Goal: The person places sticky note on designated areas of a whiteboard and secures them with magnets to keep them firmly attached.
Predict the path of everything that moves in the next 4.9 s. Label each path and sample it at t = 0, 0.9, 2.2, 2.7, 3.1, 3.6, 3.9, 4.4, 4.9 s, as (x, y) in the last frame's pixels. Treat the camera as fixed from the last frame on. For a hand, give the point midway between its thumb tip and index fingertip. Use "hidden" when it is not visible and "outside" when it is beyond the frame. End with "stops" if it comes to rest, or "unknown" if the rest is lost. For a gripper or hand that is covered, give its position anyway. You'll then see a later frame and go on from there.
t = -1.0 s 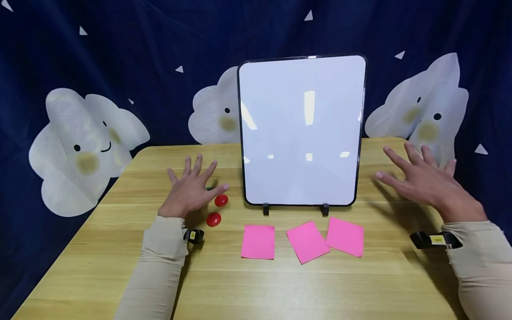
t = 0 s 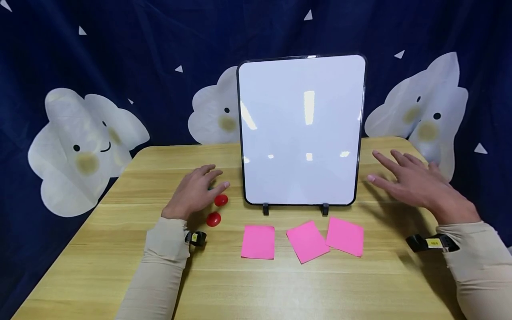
pink sticky note: (345, 236) (345, 236) (345, 236) (345, 236) (345, 236) (349, 226) (355, 224) (365, 218) (368, 210)
left hand: (223, 179) (219, 185) (215, 200) (215, 211) (216, 215) stops
right hand: (373, 164) (363, 182) (352, 216) (353, 223) (354, 224) (354, 221) (359, 220) (366, 212) (367, 205)

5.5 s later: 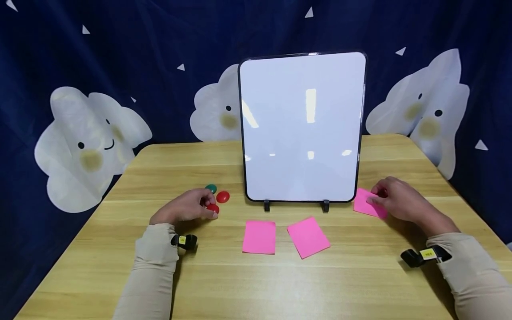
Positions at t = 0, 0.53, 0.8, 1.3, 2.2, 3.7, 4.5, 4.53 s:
pink sticky note: (371, 204) (372, 197) (370, 196) (370, 191) (371, 187) (375, 159) (382, 146) (382, 146)
red round magnet: (212, 210) (212, 205) (212, 201) (210, 197) (212, 187) (216, 185) stops
left hand: (213, 212) (212, 209) (214, 206) (213, 202) (213, 190) (217, 186) stops
right hand: (371, 197) (370, 188) (370, 186) (378, 183) (379, 179) (388, 153) (396, 140) (396, 139)

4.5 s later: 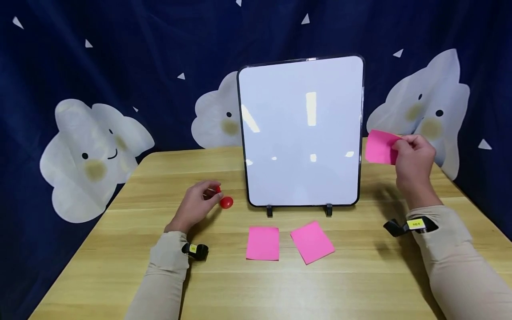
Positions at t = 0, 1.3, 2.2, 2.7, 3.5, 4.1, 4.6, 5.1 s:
pink sticky note: (383, 148) (362, 149) (352, 148) (348, 148) stops
red round magnet: (218, 189) (234, 192) (235, 193) (234, 191) (244, 182) (253, 175) (260, 177) (271, 172)
left hand: (219, 190) (236, 193) (236, 194) (236, 193) (245, 184) (254, 177) (263, 179) (273, 175)
right hand: (397, 141) (376, 140) (360, 143) stops

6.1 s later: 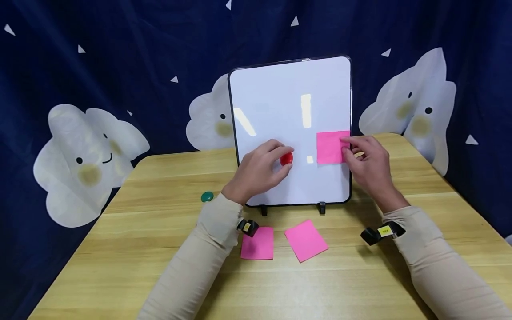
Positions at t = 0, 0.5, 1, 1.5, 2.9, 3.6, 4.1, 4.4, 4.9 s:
red round magnet: (286, 159) (306, 152) (314, 147) (326, 140) (335, 131) stops
left hand: (291, 158) (308, 152) (316, 147) (329, 141) (340, 132) (332, 139) (325, 160) (318, 174) (304, 189)
right hand: (343, 143) (343, 143) (344, 144) (343, 145) (343, 144) (347, 142) (347, 145) (340, 151) (323, 168)

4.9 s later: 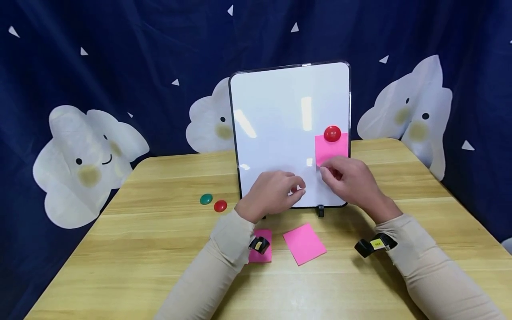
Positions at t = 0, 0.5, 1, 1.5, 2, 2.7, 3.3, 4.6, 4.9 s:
left hand: (303, 192) (292, 202) (279, 200) (248, 187) (229, 185) (218, 192) (217, 198) (219, 202) (219, 202)
right hand: (322, 171) (310, 182) (301, 195) (296, 211) (295, 220) (302, 226) (303, 236) (306, 233) (305, 229)

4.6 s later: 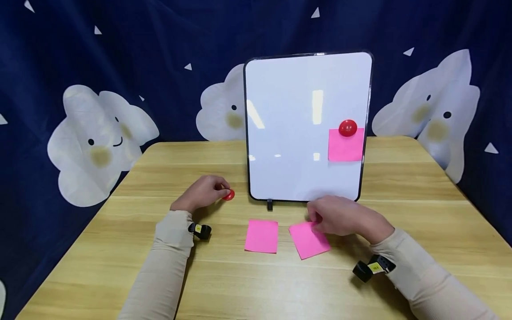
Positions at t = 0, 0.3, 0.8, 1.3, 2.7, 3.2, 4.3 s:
pink sticky note: (310, 239) (310, 238) (305, 229) (303, 224) (297, 201) (300, 190) (304, 180)
right hand: (314, 228) (313, 225) (310, 219) (304, 213) (303, 198) (306, 187) (313, 175)

